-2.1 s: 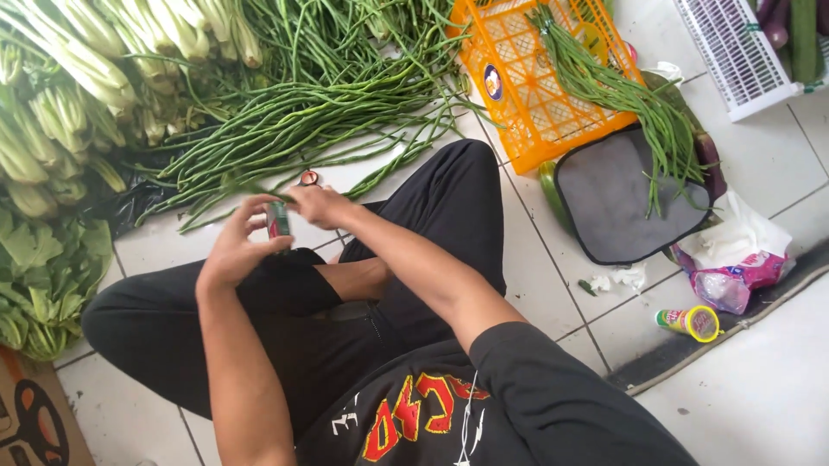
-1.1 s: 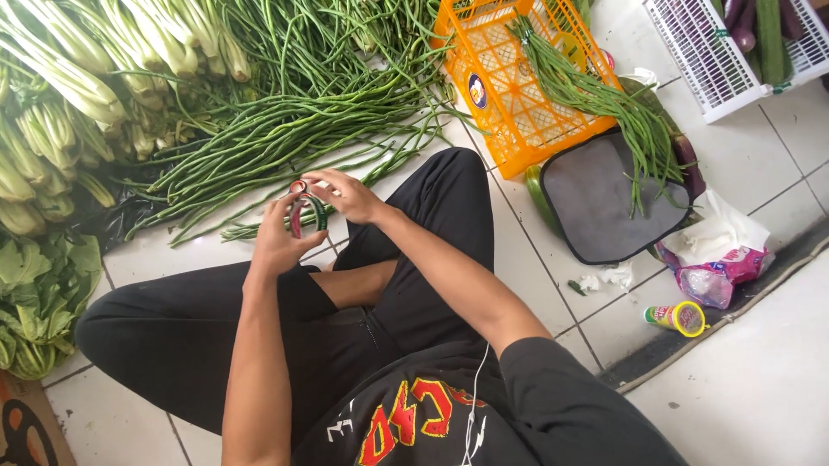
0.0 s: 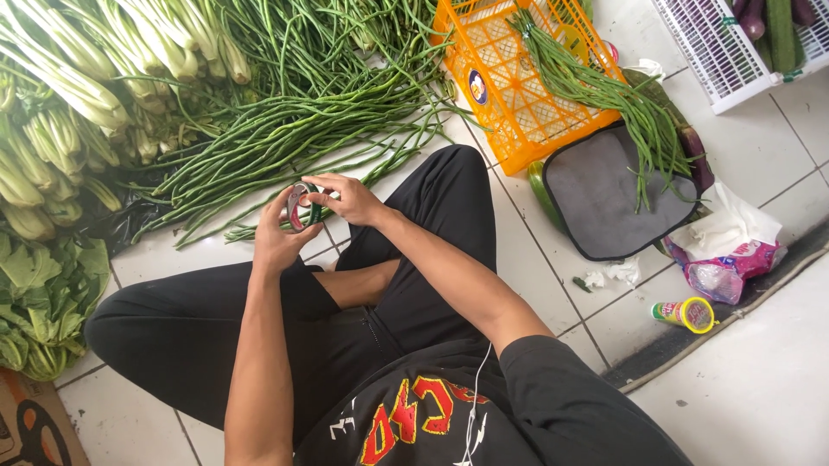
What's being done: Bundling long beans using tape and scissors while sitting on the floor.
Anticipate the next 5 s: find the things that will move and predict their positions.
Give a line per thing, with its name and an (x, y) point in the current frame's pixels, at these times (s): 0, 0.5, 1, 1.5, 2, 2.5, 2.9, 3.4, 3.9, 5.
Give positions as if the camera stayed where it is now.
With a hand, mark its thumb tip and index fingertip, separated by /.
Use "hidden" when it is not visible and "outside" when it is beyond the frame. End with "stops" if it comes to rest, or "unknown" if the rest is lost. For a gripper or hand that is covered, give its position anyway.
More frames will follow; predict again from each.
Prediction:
right hand: (310, 197)/(303, 178) (303, 212)/(289, 184) (300, 222)/(291, 196) (297, 221)/(308, 209) (300, 217)/(309, 210) (301, 215)/(313, 208) (301, 214)/(313, 207) (301, 215)/(316, 203) (298, 215)/(316, 198) (298, 211)/(316, 192)

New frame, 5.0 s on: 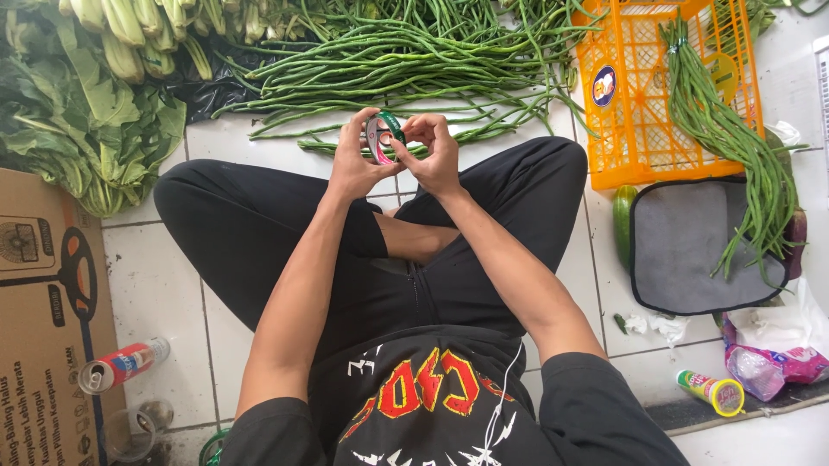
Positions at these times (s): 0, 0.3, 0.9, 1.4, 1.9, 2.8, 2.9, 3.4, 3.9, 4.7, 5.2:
left hand: (404, 160)/(374, 105) (404, 160)/(374, 105) (405, 161)/(377, 105) (409, 161)/(382, 103) (409, 160)/(384, 105) (409, 160)/(381, 104) (408, 160)/(378, 105) (403, 163)/(373, 111) (402, 173)/(375, 122) stops
right hand: (389, 141)/(413, 127) (388, 141)/(412, 127) (390, 139)/(410, 128) (391, 139)/(409, 125) (390, 139)/(408, 125) (390, 141)/(410, 121) (394, 137)/(410, 112) (395, 135)/(392, 118) stops

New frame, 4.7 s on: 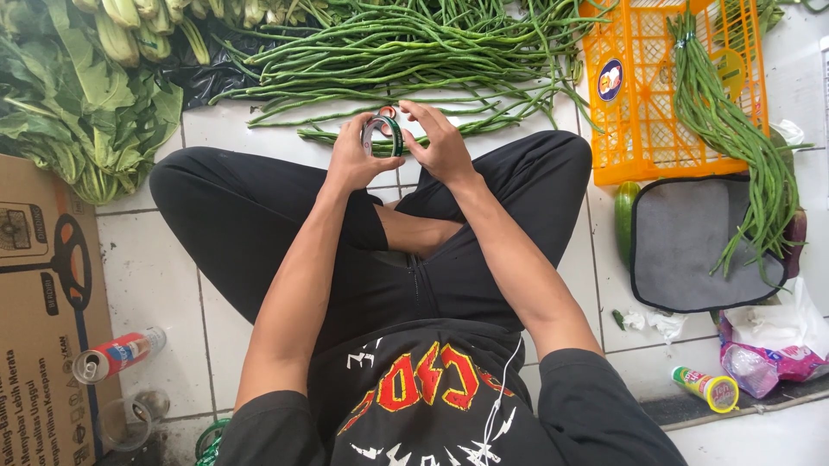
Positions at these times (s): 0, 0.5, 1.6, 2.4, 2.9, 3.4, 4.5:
right hand: (403, 128)/(398, 102) (403, 131)/(398, 106) (401, 130)/(396, 106) (403, 129)/(397, 112) (397, 132)/(392, 111) (398, 134)/(394, 119) (399, 142)/(390, 121)

